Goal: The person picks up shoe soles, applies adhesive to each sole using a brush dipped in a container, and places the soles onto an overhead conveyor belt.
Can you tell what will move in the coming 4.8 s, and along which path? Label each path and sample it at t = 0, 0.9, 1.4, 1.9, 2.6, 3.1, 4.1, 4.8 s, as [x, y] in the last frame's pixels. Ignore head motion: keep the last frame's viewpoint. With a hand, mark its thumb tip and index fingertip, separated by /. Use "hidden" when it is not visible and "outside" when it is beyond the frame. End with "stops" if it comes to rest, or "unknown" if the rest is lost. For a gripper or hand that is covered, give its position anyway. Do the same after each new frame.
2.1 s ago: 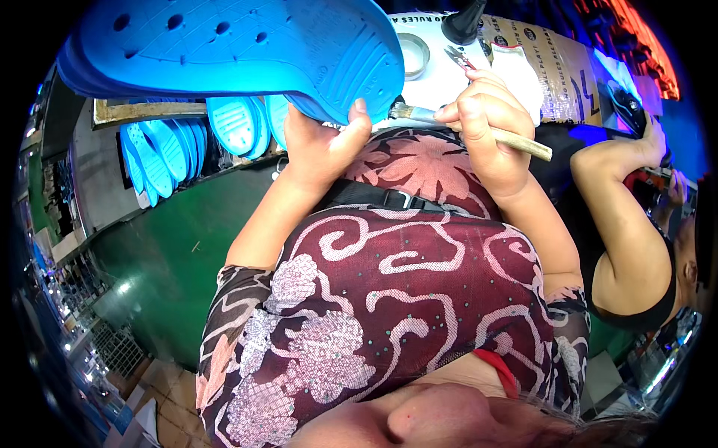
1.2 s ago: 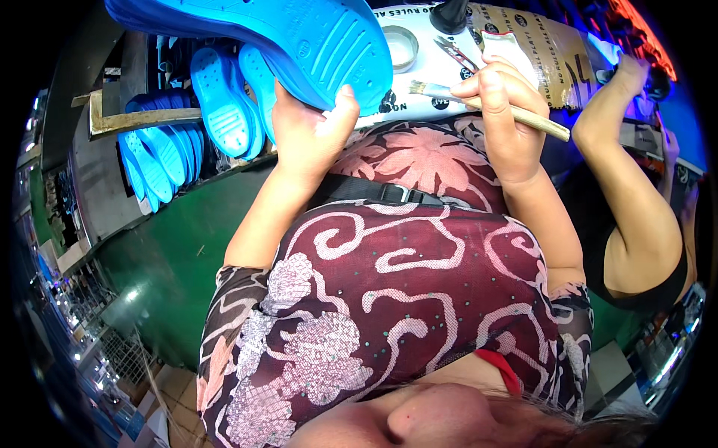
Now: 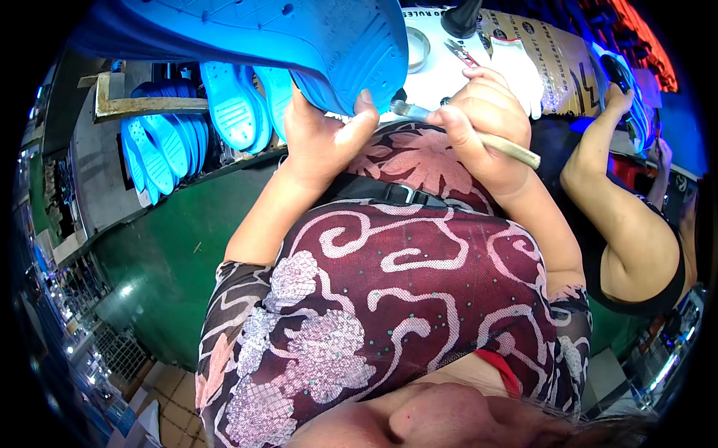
wooden-handled glue brush: [466, 132] [567, 152] [548, 152] [525, 139] [496, 95] [430, 57] [418, 43] [383, 83]
stack of blue soles: [275, 36] [240, 8] hidden hidden hidden hidden hidden hidden
stack of blue soles: [232, 101] hidden hidden hidden [229, 99] [212, 114] [214, 53] [206, 65]
left hand: [367, 97]/[327, 51] [299, 97]/[272, 37] unknown
right hand: [439, 112]/[451, 122] [560, 119]/[536, 125] [547, 124]/[538, 136] [527, 117]/[512, 124] [517, 75]/[496, 86] [418, 42]/[414, 51] [419, 15]/[398, 36] [350, 71]/[365, 82]

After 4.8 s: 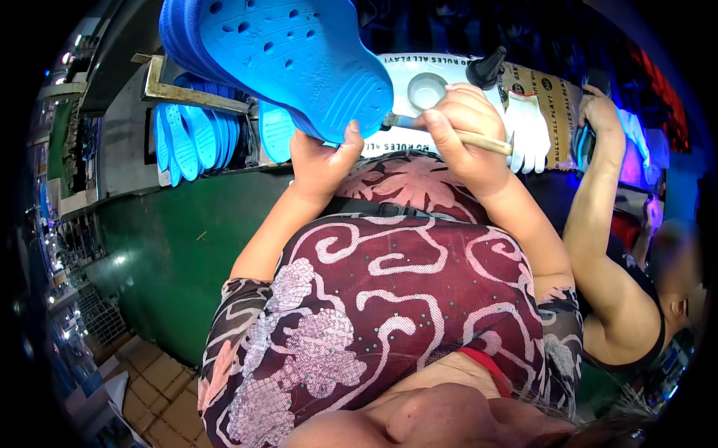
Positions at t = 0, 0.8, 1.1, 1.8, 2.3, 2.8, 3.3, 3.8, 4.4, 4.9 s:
wooden-handled glue brush: [449, 132] [436, 129] [443, 122] [476, 129] [548, 217] [552, 242] [557, 218] [512, 220] [507, 208] [439, 86]
stack of blue soles: [286, 67] [265, 70] [274, 73] [261, 54] [518, 61] [523, 104] stops
stack of blue soles: [293, 90] [293, 90] [293, 90] [293, 90] [293, 90] [293, 90] [293, 90] [293, 90] [293, 90] [299, 114]
left hand: [354, 123]/[338, 101] [357, 118]/[340, 91] [359, 121]/[344, 92] [352, 109]/[329, 77] [433, 103]/[440, 65] [496, 121]/[491, 115] [367, 112]/[369, 102] [323, 148]/[327, 138] [303, 120]/[291, 101] [284, 136]/[270, 125]
right hand: [425, 115]/[432, 126] [413, 116]/[420, 125] [426, 104]/[428, 116] [466, 101]/[455, 117] [570, 207]/[541, 203] [572, 233]/[549, 231] [571, 202]/[550, 203] [527, 201]/[502, 211] [526, 179]/[501, 184] [425, 77]/[426, 83]

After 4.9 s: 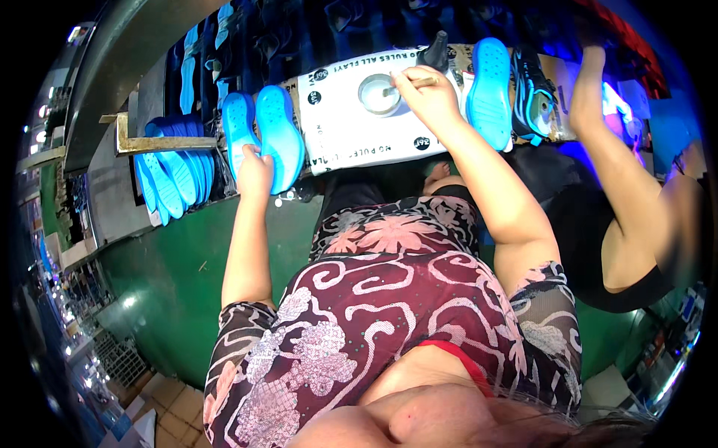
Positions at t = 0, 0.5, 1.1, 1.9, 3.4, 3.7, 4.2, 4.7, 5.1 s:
wooden-handled glue brush: [409, 85] [406, 85] [416, 84] [478, 96] [469, 89] [464, 80] [561, 122] [606, 205] [581, 163]
stack of blue soles: [279, 137] [276, 155] [238, 236] [185, 21] [197, 23] [211, 33] hidden hidden hidden
left hand: [269, 157]/[254, 150] [289, 187]/[292, 169] [290, 228]/[274, 207] [312, 104]/[287, 80] [338, 81]/[305, 39] [336, 81]/[310, 44] [323, 30]/outside unknown
right hand: [394, 79]/[397, 84] [386, 80]/[392, 84] [416, 68]/[404, 80] [486, 66]/[461, 86] [432, 61]/[443, 83] [422, 54]/[439, 75] [555, 89]/[530, 106] [618, 188]/[599, 189] [589, 143]/[571, 148]

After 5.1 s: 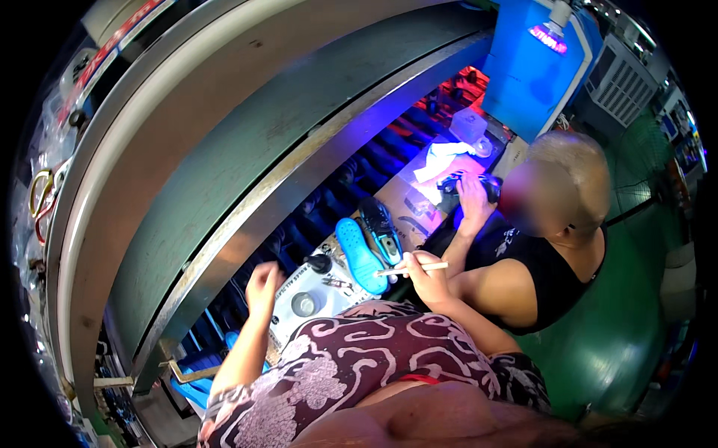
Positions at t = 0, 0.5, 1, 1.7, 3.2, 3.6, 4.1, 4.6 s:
wooden-handled glue brush: [411, 269] [338, 277] [351, 274] [339, 274] [299, 315] [301, 317] [314, 304] [389, 295]
stack of blue soles: [260, 353] [263, 348] [266, 344] [254, 368] [228, 300] [225, 304] [262, 296] [331, 215]
left hand: [276, 269]/[275, 268] [264, 368]/[268, 370] [278, 370]/[265, 377] [280, 382]/[275, 374] [267, 332]/[257, 326] [263, 329]/[251, 321] [270, 331]/[259, 323] [306, 264]/[317, 231]
right hand: [406, 255]/[400, 267] [328, 265]/[329, 279] [344, 259]/[346, 272] [330, 259]/[332, 273] [283, 316]/[295, 315] [284, 316]/[295, 316] [291, 305]/[304, 307] [378, 283]/[378, 292]

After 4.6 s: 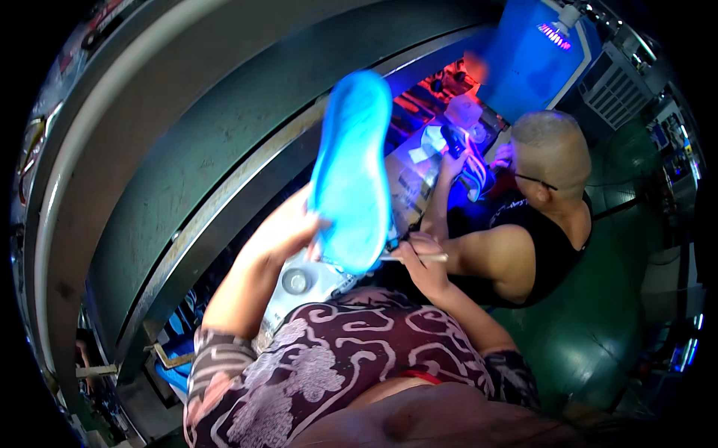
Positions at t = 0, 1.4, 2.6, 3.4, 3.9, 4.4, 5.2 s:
wooden-handled glue brush: [413, 258] [356, 396] hidden hidden hidden hidden [349, 231]
pile of blue soles: [188, 381] [188, 381] [188, 381] [226, 388] [266, 377] [233, 336] [222, 324]
pile of blue soles: [206, 363] [206, 363] [206, 363] [242, 347] [290, 327] [274, 293] [275, 299]
stack of blue soles: hidden [205, 354] [205, 354] [244, 347] [290, 328] [272, 294] [262, 310]
left hand: [335, 220]/[340, 186] [237, 364]/[239, 354] [195, 385]/[204, 381] [236, 381]/[241, 370] [286, 367]/[289, 354] [233, 345]/[238, 341] [278, 337]/[273, 335]
right hand: [402, 245]/[400, 254] [371, 404]/[360, 403] [234, 322]/[223, 328] [250, 354]/[242, 330] [301, 328]/[283, 307] [294, 312]/[285, 281] [346, 218]/[345, 231]

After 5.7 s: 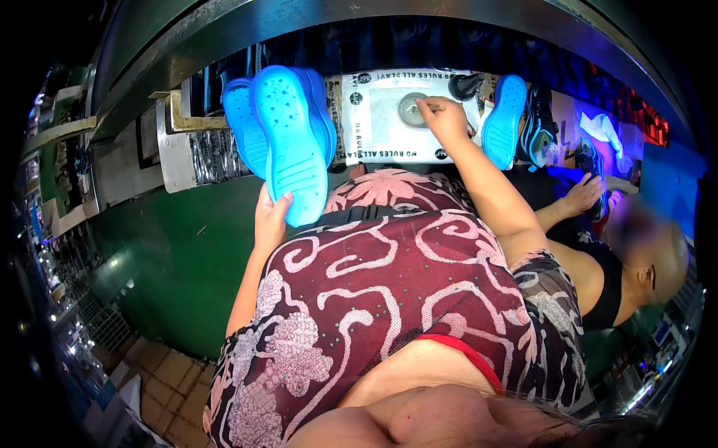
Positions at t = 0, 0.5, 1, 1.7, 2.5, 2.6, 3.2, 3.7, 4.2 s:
wooden-handled glue brush: [433, 108] [460, 111] [449, 155] [451, 154] [443, 169] [438, 168] [528, 177] [532, 201] [504, 155]
stack of blue soles: [289, 143] [228, 140] [289, 49] [296, 60] [313, 95] [335, 103] [429, 28] hidden hidden
left hand: [288, 192]/[284, 173] [285, 167]/[271, 151] [356, 119]/[341, 91] [356, 127]/[339, 99] [356, 137]/[345, 114] [352, 137]/[342, 116] [386, 143]/[382, 62] unknown
right hand: [418, 103]/[424, 105] [465, 99]/[453, 104] [438, 144]/[439, 147] [432, 140]/[439, 144] [423, 155]/[430, 161] [410, 150]/[422, 157] [523, 159]/[509, 162] [543, 191]/[528, 190] [512, 144]/[496, 146]

